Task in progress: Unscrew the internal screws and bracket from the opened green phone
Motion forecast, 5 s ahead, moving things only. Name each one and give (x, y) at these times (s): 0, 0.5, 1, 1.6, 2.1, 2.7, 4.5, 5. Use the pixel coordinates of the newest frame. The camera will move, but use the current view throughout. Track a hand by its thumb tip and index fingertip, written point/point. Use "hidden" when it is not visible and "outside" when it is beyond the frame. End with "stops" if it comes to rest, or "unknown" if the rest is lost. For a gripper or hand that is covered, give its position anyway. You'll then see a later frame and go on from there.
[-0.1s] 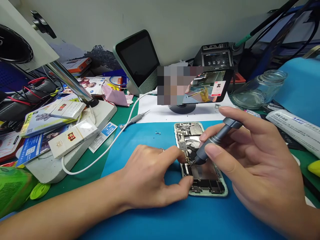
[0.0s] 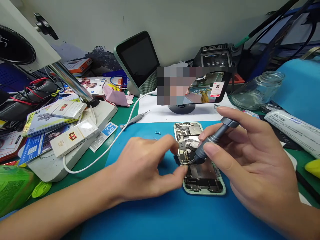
gray precision screwdriver: (212, 140) (211, 141) (209, 141) (222, 145) (216, 142) (215, 138) hidden (290, 137)
small silver metal bracket: (176, 162) (143, 138) (145, 133) stops
left hand: (180, 164)/(175, 156) (143, 142)/(140, 135) (146, 137)/(146, 128) (185, 179)/(174, 181) (179, 175)/(171, 176) (177, 177)/(168, 178) (168, 169)/(156, 187) (185, 150)/(174, 170)
right hand: (209, 143)/(220, 108) (206, 144)/(213, 110) (204, 145)/(212, 111) (213, 149)/(247, 109) (208, 145)/(230, 106) (210, 139)/(221, 105) unknown

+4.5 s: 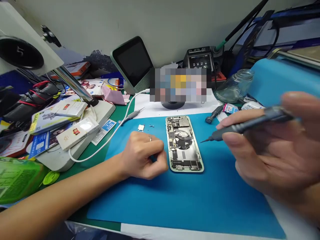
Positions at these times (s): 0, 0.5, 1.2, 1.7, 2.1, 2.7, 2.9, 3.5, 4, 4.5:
gray precision screwdriver: hidden (238, 114) (254, 99) (213, 122) (199, 108) (200, 114) stops
left hand: (159, 150)/(148, 161) (171, 133)/(161, 147) (167, 137)/(156, 142) (174, 152)/(166, 165) (183, 162)/(167, 167) (180, 154)/(169, 165) (177, 151)/(168, 163) (175, 147)/(163, 158) (142, 111)/(139, 117) (136, 113)/(131, 117)

